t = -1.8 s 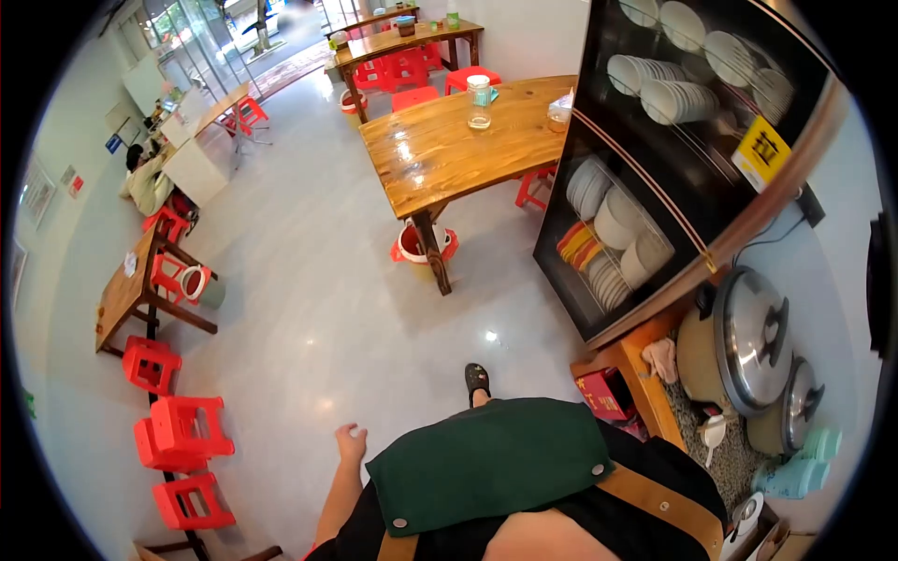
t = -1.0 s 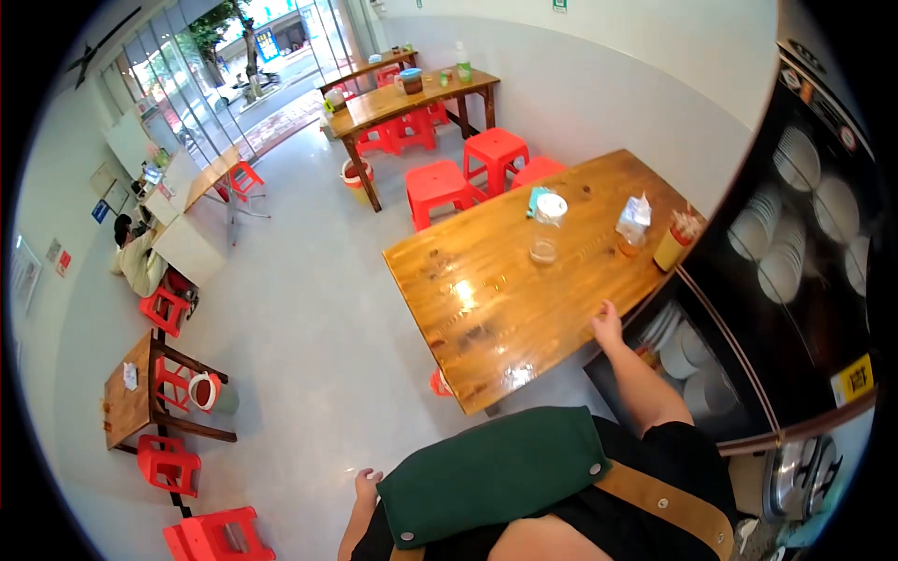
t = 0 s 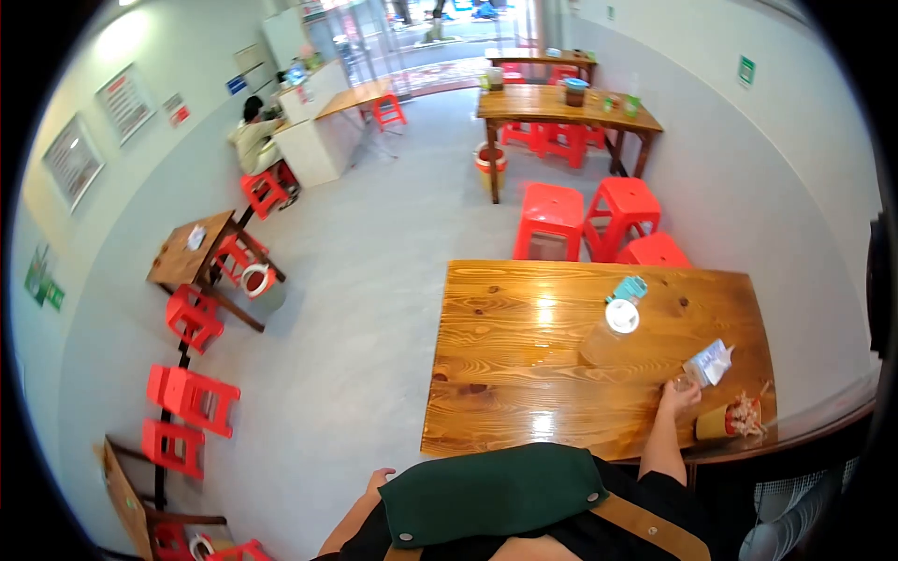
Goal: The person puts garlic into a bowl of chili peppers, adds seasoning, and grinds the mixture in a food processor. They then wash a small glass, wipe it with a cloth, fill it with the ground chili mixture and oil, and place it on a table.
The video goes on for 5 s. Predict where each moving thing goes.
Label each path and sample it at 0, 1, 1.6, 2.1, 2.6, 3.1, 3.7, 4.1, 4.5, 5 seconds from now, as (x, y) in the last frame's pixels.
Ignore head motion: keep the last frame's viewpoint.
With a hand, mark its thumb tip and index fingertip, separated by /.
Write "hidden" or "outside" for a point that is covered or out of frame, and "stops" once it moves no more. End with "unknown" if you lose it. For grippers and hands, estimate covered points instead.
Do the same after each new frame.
small clear glass jar: (683, 381) (324, 534) outside hidden hidden hidden hidden hidden hidden hidden
clear round jar lid: (683, 377) (312, 542) outside hidden hidden hidden hidden hidden hidden hidden
left hand: (399, 480)/(394, 471) outside outside outside unknown
right hand: (673, 381)/(693, 380) (325, 552)/(307, 535) outside unknown

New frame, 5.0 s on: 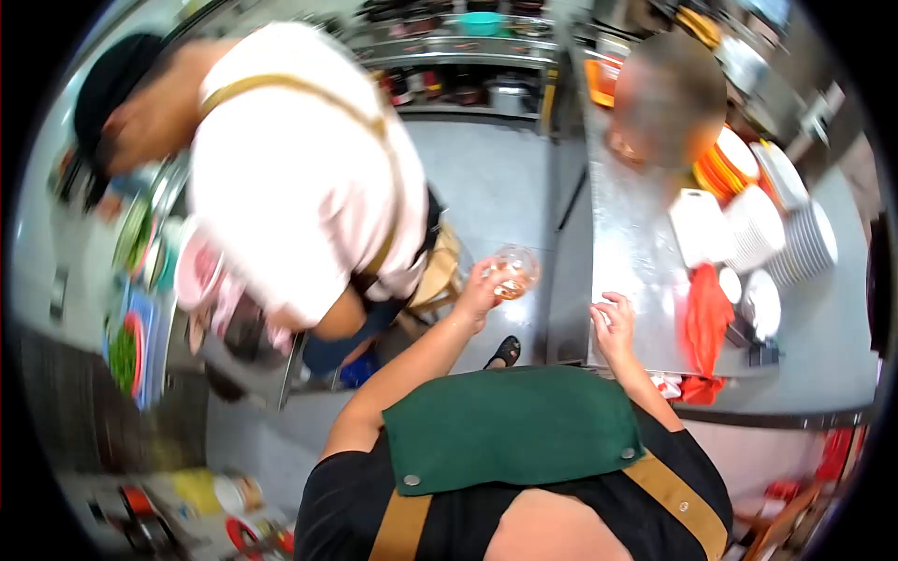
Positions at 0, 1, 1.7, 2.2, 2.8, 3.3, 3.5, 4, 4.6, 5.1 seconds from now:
small clear glass jar: (512, 272) (472, 182) (425, 161) (407, 154) (364, 153) (275, 88) (263, 89) (248, 118) (243, 122) (248, 128)
clear round jar lid: (516, 265) (476, 180) (426, 158) (404, 151) (362, 152) (273, 87) (260, 89) (244, 119) (242, 121) (245, 108)
left hand: (509, 274)/(502, 264) (469, 177)/(477, 182) (424, 152)/(417, 163) (411, 151)/(406, 159) (361, 150)/(362, 155) (274, 85)/(269, 93) (259, 88)/(260, 91) (244, 115)/(243, 126) (235, 127)/(240, 129) (244, 129)/(246, 132)
right hand: (595, 313)/(597, 308) (675, 278)/(678, 274) (510, 85)/(505, 78) (500, 84)/(496, 82) (395, 62)/(392, 63) (305, 54)/(303, 54) (267, 63)/(264, 64) (223, 99)/(217, 100) (242, 120)/(240, 121) (246, 107)/(244, 109)

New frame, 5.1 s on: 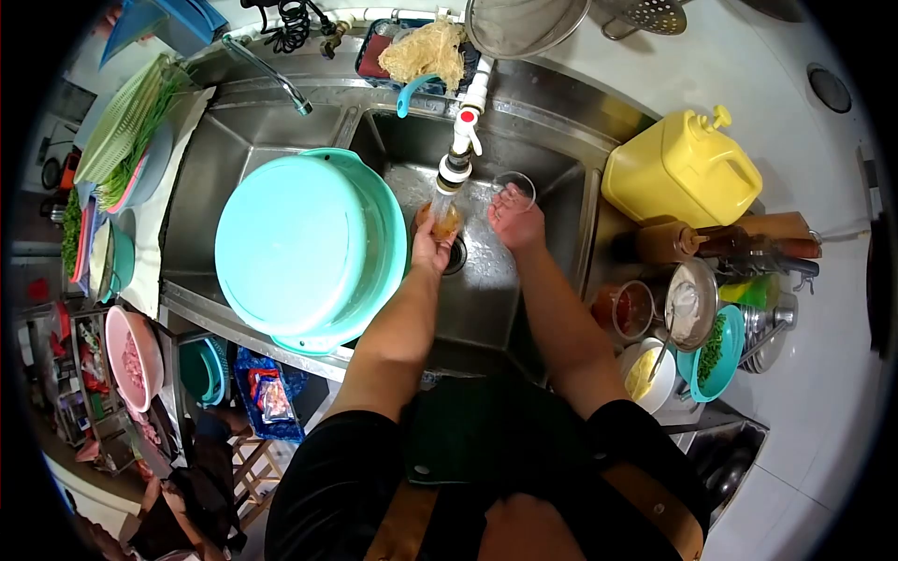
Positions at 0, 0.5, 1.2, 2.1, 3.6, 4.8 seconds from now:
small clear glass jar: (442, 219) (452, 227) (447, 251) (431, 219) (447, 268) (417, 291)
clear round jar lid: (514, 192) (517, 201) (537, 211) (538, 214) (443, 207) (520, 196)
left hand: (432, 212)/(437, 209) (455, 239)/(444, 229) (439, 236)/(435, 227) (424, 228)/(425, 232) (448, 289)/(449, 258) (414, 301)/(387, 265)
right hand: (519, 192)/(508, 189) (544, 192)/(512, 195) (566, 207)/(537, 204) (570, 209)/(537, 206) (450, 189)/(437, 192) (524, 193)/(511, 171)

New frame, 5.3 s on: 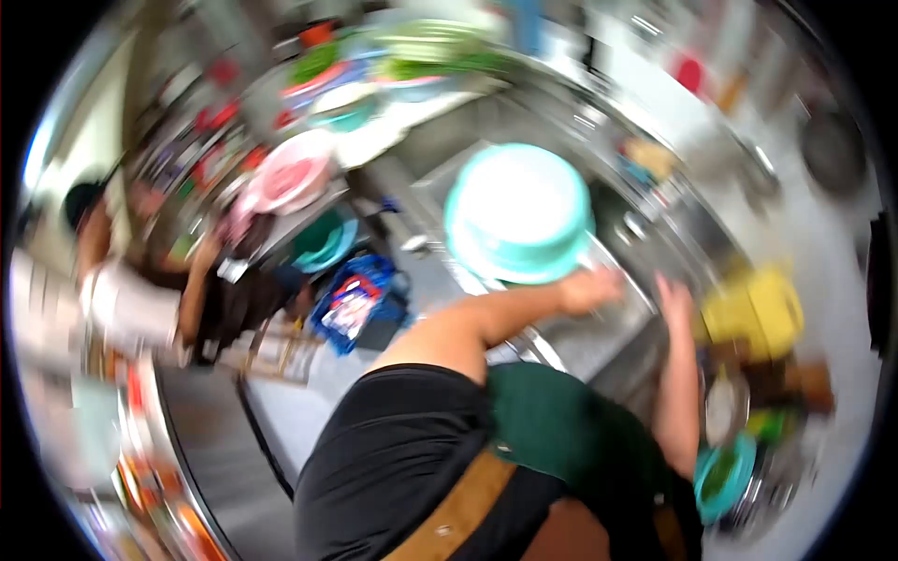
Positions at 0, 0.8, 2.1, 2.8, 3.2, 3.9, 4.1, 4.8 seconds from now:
small clear glass jar: (606, 285) (250, 466) (162, 445) (156, 439) stops
clear round jar lid: (535, 289) (284, 358) (159, 419) (151, 419) stops
white paper tissue: hidden hidden (116, 521) (116, 521) (116, 521) (105, 493) (124, 514) (130, 408)
left hand: (603, 301)/(618, 295) (263, 469)/(262, 462) (166, 443)/(169, 444) (156, 438)/(171, 441) (111, 469)/(110, 467) (111, 492)/(110, 492) (118, 524)/(122, 527) (130, 408)/(126, 404)
right hand: (658, 278)/(668, 290) (284, 335)/(285, 352) (154, 419)/(160, 418) (155, 421)/(149, 417) (147, 412)/(142, 408) (150, 403)/(147, 402) (145, 410)/(143, 409) (140, 402)/(140, 410)

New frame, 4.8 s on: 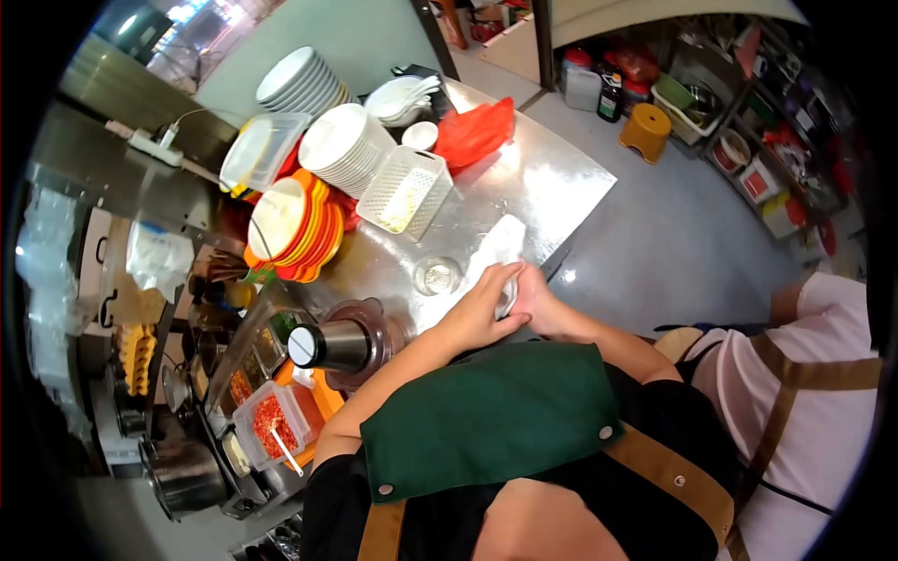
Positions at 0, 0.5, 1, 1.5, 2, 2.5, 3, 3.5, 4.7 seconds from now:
clear round jar lid: (481, 251) (484, 247) (477, 260) (474, 284) (469, 287) (469, 280) (477, 286) (468, 268) (574, 198)
white paper tissue: (498, 252) (590, 229) (510, 227) (497, 235) (464, 254) (468, 238) (485, 253) (478, 239) (570, 179)
left hand: (518, 301)/(517, 269) (484, 245)/(483, 240) (485, 251)/(476, 247) (475, 280)/(472, 282) (469, 279)/(466, 280) (469, 278)/(464, 279) (460, 275)/(452, 265) (467, 280)/(462, 269) (441, 297)/(419, 282)
right hand: (518, 251)/(495, 252) (599, 224)/(581, 221) (518, 224)/(510, 221) (508, 222)/(489, 231) (473, 253)/(467, 247) (479, 242)/(469, 236) (492, 238)/(480, 244) (482, 245)/(475, 236) (572, 180)/(581, 177)

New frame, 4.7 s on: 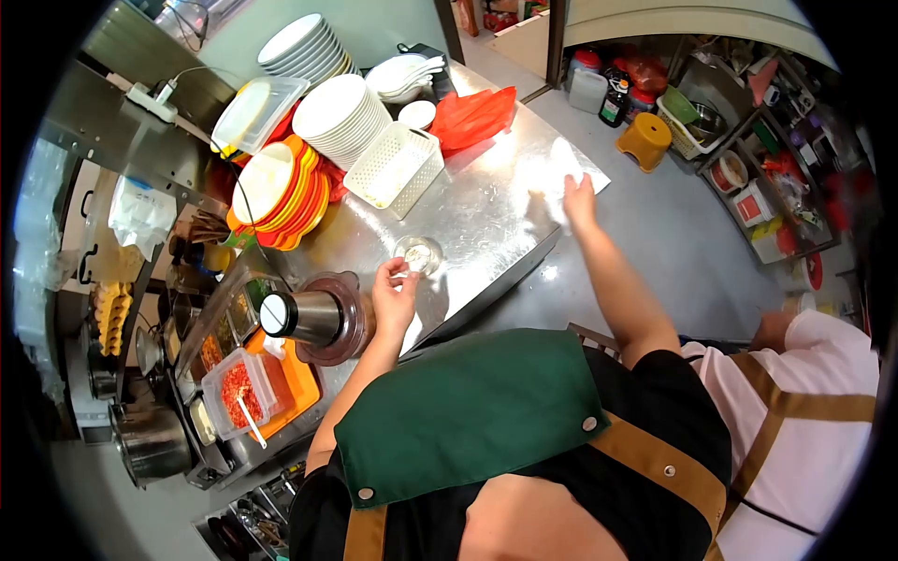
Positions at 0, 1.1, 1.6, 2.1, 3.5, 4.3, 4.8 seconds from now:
small clear glass jar: (418, 258) (418, 258) (418, 258) (418, 258) (418, 258) (421, 253) (438, 253)
white paper tissue: (564, 174) (435, 231) (433, 225) (435, 233) (444, 248) (543, 183) (437, 222)
small clear plastic spoon: (411, 272) (416, 246) (416, 259) (426, 263) (419, 248) hidden hidden
left hand: (419, 277)/(399, 260) (406, 243)/(405, 245) (391, 263)/(395, 261) (411, 278)/(411, 271) (404, 245)/(404, 241) (433, 268)/(389, 235) (455, 275)/(415, 230)
right hand: (566, 176)/(575, 173) (444, 238)/(436, 234) (430, 229)/(421, 228) (450, 248)/(441, 243) (442, 258)/(435, 260) (550, 184)/(560, 186) (444, 242)/(452, 217)

